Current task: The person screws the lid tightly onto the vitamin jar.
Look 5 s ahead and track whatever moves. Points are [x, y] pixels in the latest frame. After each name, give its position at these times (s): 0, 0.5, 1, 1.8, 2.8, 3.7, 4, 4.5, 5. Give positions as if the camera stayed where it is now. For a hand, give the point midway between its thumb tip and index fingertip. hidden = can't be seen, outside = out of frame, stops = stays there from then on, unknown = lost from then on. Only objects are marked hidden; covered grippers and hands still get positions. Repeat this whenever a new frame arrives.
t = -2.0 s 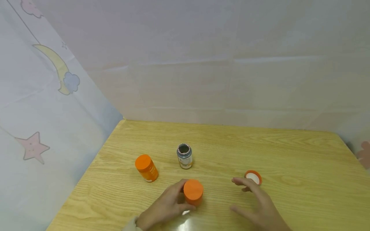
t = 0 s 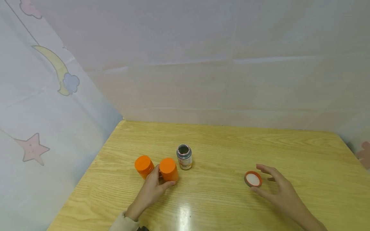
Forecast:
gray vitamin jar: [184, 157] [184, 157] [184, 157] [184, 157] [184, 157] [186, 160] [187, 161] [193, 163] [199, 171]
gray lid with orange and white inside: [253, 180] [253, 180] [253, 180] [253, 180] [253, 179] [253, 180] [253, 181] [250, 185] [246, 189]
left hand: [175, 175] [175, 171] [174, 164] [182, 155] [188, 154] [191, 158] [191, 160] [198, 163] [205, 172]
right hand: [258, 179] [258, 179] [258, 179] [257, 178] [254, 181] [253, 181] [253, 181] [250, 185] [247, 189]

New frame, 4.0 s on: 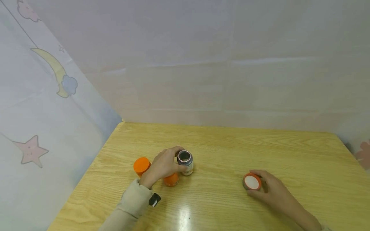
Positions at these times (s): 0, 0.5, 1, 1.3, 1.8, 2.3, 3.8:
gray vitamin jar: [186, 162] [192, 164] [198, 173] [200, 180] [201, 191] [204, 203] [206, 209]
gray lid with orange and white inside: [251, 182] [249, 186] [245, 190] [245, 193] [247, 198] [250, 202] [252, 201]
left hand: [190, 161] [197, 164] [204, 173] [205, 181] [206, 191] [208, 205] [213, 217]
right hand: [252, 182] [249, 186] [246, 190] [246, 194] [248, 200] [250, 203] [252, 203]

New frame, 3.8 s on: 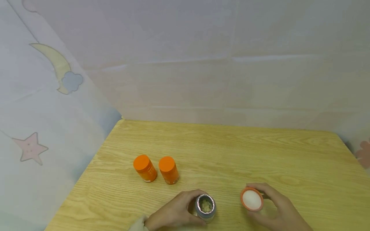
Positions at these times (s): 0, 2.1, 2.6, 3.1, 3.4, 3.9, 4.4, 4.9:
gray vitamin jar: [206, 207] [211, 212] [212, 212] [215, 212] [212, 213] [210, 216] stops
gray lid with orange and white inside: [252, 199] [241, 202] [238, 202] [229, 203] [225, 205] [220, 208] [217, 209] [217, 208]
left hand: [213, 215] [219, 218] [220, 218] [221, 217] [223, 217] stops
right hand: [252, 201] [244, 205] [241, 204] [231, 205] [227, 207] [221, 209] [217, 209] [217, 210]

